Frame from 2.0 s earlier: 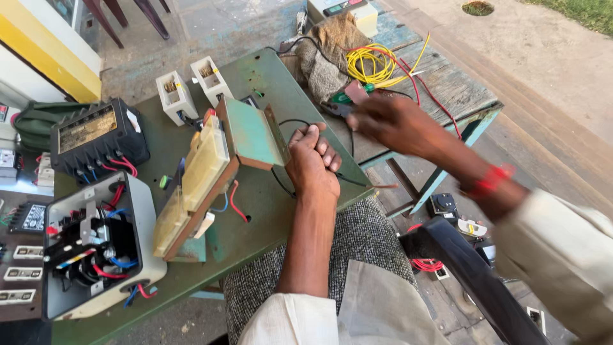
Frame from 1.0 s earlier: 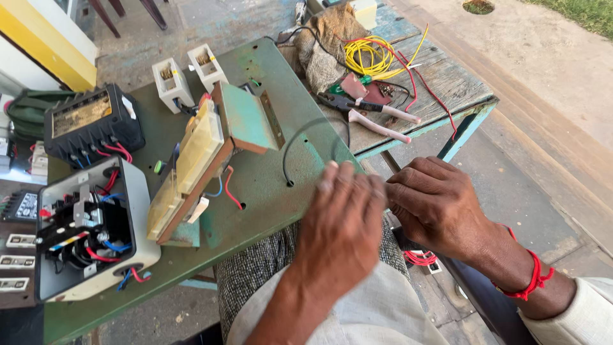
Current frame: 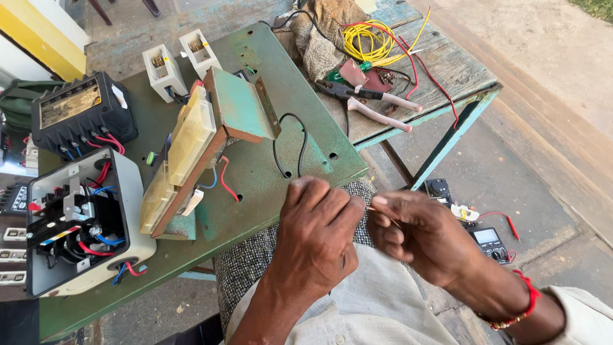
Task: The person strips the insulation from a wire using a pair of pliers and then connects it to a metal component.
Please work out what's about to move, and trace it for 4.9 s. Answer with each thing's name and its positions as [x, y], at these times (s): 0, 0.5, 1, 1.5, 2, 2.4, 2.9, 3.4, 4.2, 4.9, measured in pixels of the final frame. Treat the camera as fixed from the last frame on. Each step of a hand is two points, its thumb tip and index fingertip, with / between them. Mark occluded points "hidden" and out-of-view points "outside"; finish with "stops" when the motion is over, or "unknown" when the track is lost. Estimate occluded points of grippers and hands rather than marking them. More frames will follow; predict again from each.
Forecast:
green-handled screwdriver: [343, 73] [343, 73] [343, 73] [343, 73] [343, 73] [343, 73] [343, 73] [343, 73] [343, 73] [362, 62]
black wire with stripped copper end: [305, 142] [299, 144] [294, 142] [282, 149] [296, 148] [289, 150] [281, 159] [284, 157] [297, 137] [303, 115]
left hand: [344, 220]/[359, 205] [336, 228]/[350, 209] [331, 222]/[346, 207] [325, 223]/[340, 206] [334, 226]/[348, 218] [334, 233]/[345, 218] [328, 224]/[340, 212] [329, 222]/[341, 211] [335, 207]/[349, 200] [348, 152]/[350, 144]
right hand: [383, 204]/[387, 224] [366, 225]/[380, 205] [369, 233]/[389, 189] [387, 213]/[381, 207] [382, 203]/[380, 232] [367, 232]/[380, 200] [371, 233]/[385, 197] [388, 206]/[379, 214] [384, 204]/[390, 199] [370, 68]/[362, 59]

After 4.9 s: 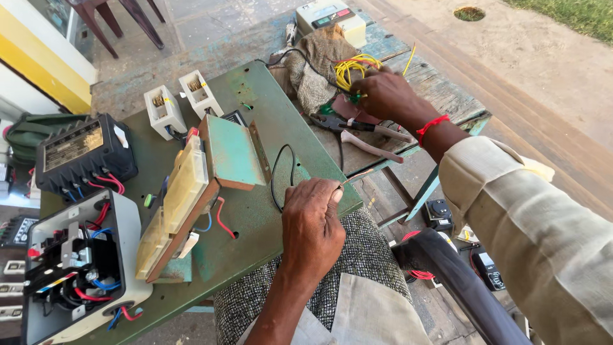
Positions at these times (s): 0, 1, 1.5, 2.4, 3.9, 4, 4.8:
green-handled screwdriver: [352, 97] [392, 153] [345, 235] [341, 231] [362, 228] [360, 226] [367, 228]
left hand: [337, 192]/[339, 184] [312, 189]/[323, 193] [305, 193]/[317, 200] [330, 209]/[340, 206] [335, 235]/[337, 212] [333, 228]/[333, 211] [334, 232]/[337, 230]
right hand: [361, 102]/[352, 93] [402, 155]/[412, 145] [371, 262]/[369, 241] [340, 234]/[340, 188] [346, 233]/[354, 232] [348, 230]/[352, 224] [355, 235]/[348, 214]

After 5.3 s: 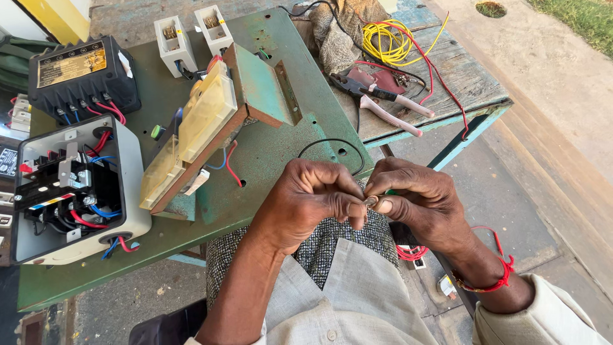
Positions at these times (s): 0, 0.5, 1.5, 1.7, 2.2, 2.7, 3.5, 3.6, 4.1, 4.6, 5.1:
pink-handled pliers: [375, 99] [375, 99] [375, 99] [375, 99] [375, 99] [375, 99] [371, 93] [370, 91] [385, 92] [421, 137] [382, 235]
green-handled screwdriver: [387, 196] [400, 196] [476, 194] [427, 124] [405, 192] [410, 199] [305, 213] [304, 208] [300, 213] [291, 223] [274, 248]
black wire with stripped copper end: [343, 142] [337, 146] [343, 138] [348, 147] [347, 135] [347, 138] [329, 149] [329, 149] [330, 149] [318, 159] [295, 183]
left hand: [364, 209]/[362, 206] [361, 196]/[363, 190] [386, 207]/[390, 207] [425, 245]/[418, 238] [372, 164]/[375, 155] [408, 176]/[386, 146] [355, 207]/[348, 203] [355, 209]/[347, 205] [356, 211]/[342, 210] [349, 227]/[321, 227] [315, 272]/[291, 258]
right hand: [380, 208]/[370, 197] [369, 196]/[370, 182] [490, 209]/[498, 188] [402, 33]/[409, 59] [429, 191]/[400, 211] [417, 219]/[401, 234] [375, 118]/[395, 94] [375, 111]/[395, 99] [399, 103]/[382, 106] [420, 176]/[395, 150] [390, 257]/[359, 233]

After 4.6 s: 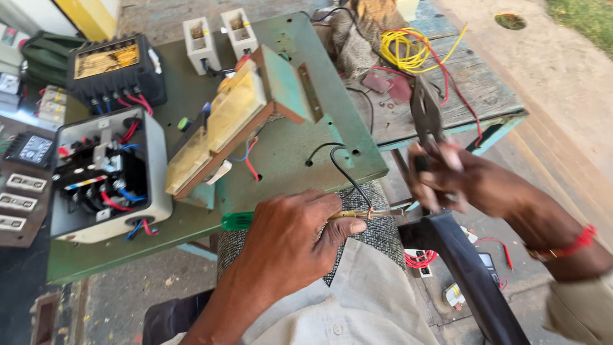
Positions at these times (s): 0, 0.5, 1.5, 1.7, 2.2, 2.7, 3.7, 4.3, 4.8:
pink-handled pliers: [433, 144] [381, 239] [366, 239] [366, 240] [357, 240] [350, 244] [380, 253] [373, 255] [403, 220]
green-handled screwdriver: [305, 217] [261, 252] [248, 253] [246, 249] [217, 237] [224, 233] [268, 252] [271, 250] [265, 235]
black wire with stripped copper end: [333, 158] [310, 179] [315, 176] [313, 172] [321, 169] [322, 175] [342, 183] [349, 181] [352, 168]
left hand: [359, 224]/[332, 223] [324, 264]/[302, 250] [317, 265]/[281, 256] [309, 256]/[284, 253] [301, 248]/[272, 251] [290, 246]/[285, 250] [323, 272]/[302, 261] [323, 270]/[298, 260] [333, 246]/[302, 244]
right hand: [429, 183]/[406, 157] [396, 258]/[367, 234] [382, 248]/[361, 220] [376, 252]/[369, 229] [374, 253]/[370, 231] [370, 259]/[366, 239] [392, 278]/[372, 264] [376, 273]/[362, 252] [428, 242]/[405, 222]

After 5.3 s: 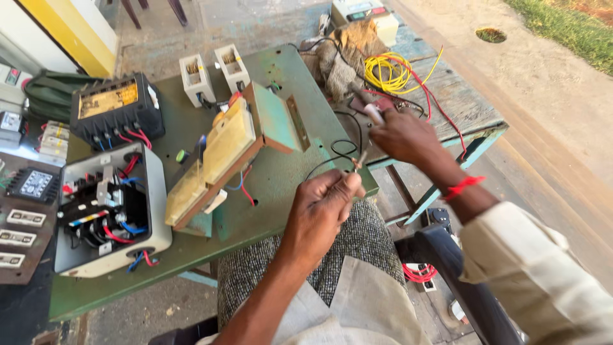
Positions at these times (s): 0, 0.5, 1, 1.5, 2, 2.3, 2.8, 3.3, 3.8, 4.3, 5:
pink-handled pliers: [372, 111] [372, 124] [372, 124] [372, 124] [372, 124] [372, 124] [370, 110] [404, 170] [385, 201] [384, 206] [386, 211]
green-handled screwdriver: [351, 176] [357, 162] [392, 174] [411, 178] [414, 118] [387, 106] stops
black wire with stripped copper end: [343, 148] [324, 120] [343, 142] [363, 154] [322, 170] [331, 166] [320, 167] [331, 147] [324, 151] [323, 149] [326, 154]
left hand: [354, 177]/[359, 201] [351, 136]/[362, 139] [352, 159]/[337, 148] [362, 153]/[372, 153] [380, 172]/[382, 171] [367, 169]/[368, 168] [364, 171]/[371, 175] [349, 178]/[353, 170] [342, 182]/[346, 170] [342, 190]/[347, 175] [349, 186]/[348, 180]
right hand: [371, 128]/[385, 123] [387, 155]/[381, 164] [396, 182]/[375, 188] [407, 189]/[409, 174] [406, 130]/[410, 122] [367, 123]/[388, 106] [366, 129]/[381, 124] [410, 218]/[394, 176] [392, 234]/[391, 188] [385, 236]/[389, 211] [381, 237]/[374, 216]

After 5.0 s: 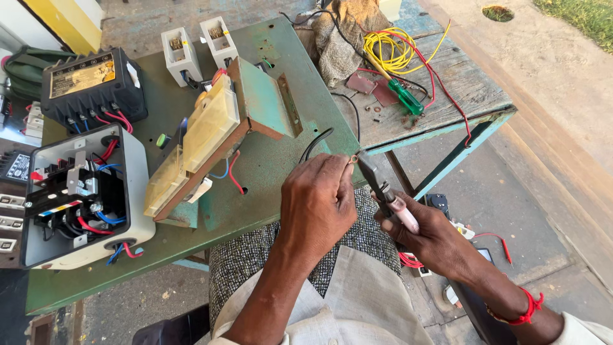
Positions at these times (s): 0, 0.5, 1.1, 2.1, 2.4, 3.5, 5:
pink-handled pliers: [389, 197] [384, 200] [400, 193] [405, 196] [400, 198] [397, 217] [384, 116]
black wire with stripped copper end: [324, 134] [326, 135] [324, 133] [328, 136] [328, 137] [334, 146] [327, 138]
left hand: [348, 170]/[347, 163] [349, 173]/[345, 174] [341, 167]/[344, 159] [336, 189]/[345, 177] [337, 193]/[344, 185] [332, 208]/[341, 207] [334, 192]/[347, 177]
right hand: [382, 224]/[375, 201] [380, 232]/[386, 221] [399, 222]/[384, 199] [415, 219]/[401, 177] [414, 218]/[404, 178] [405, 237]/[410, 218] [393, 137]/[402, 125]

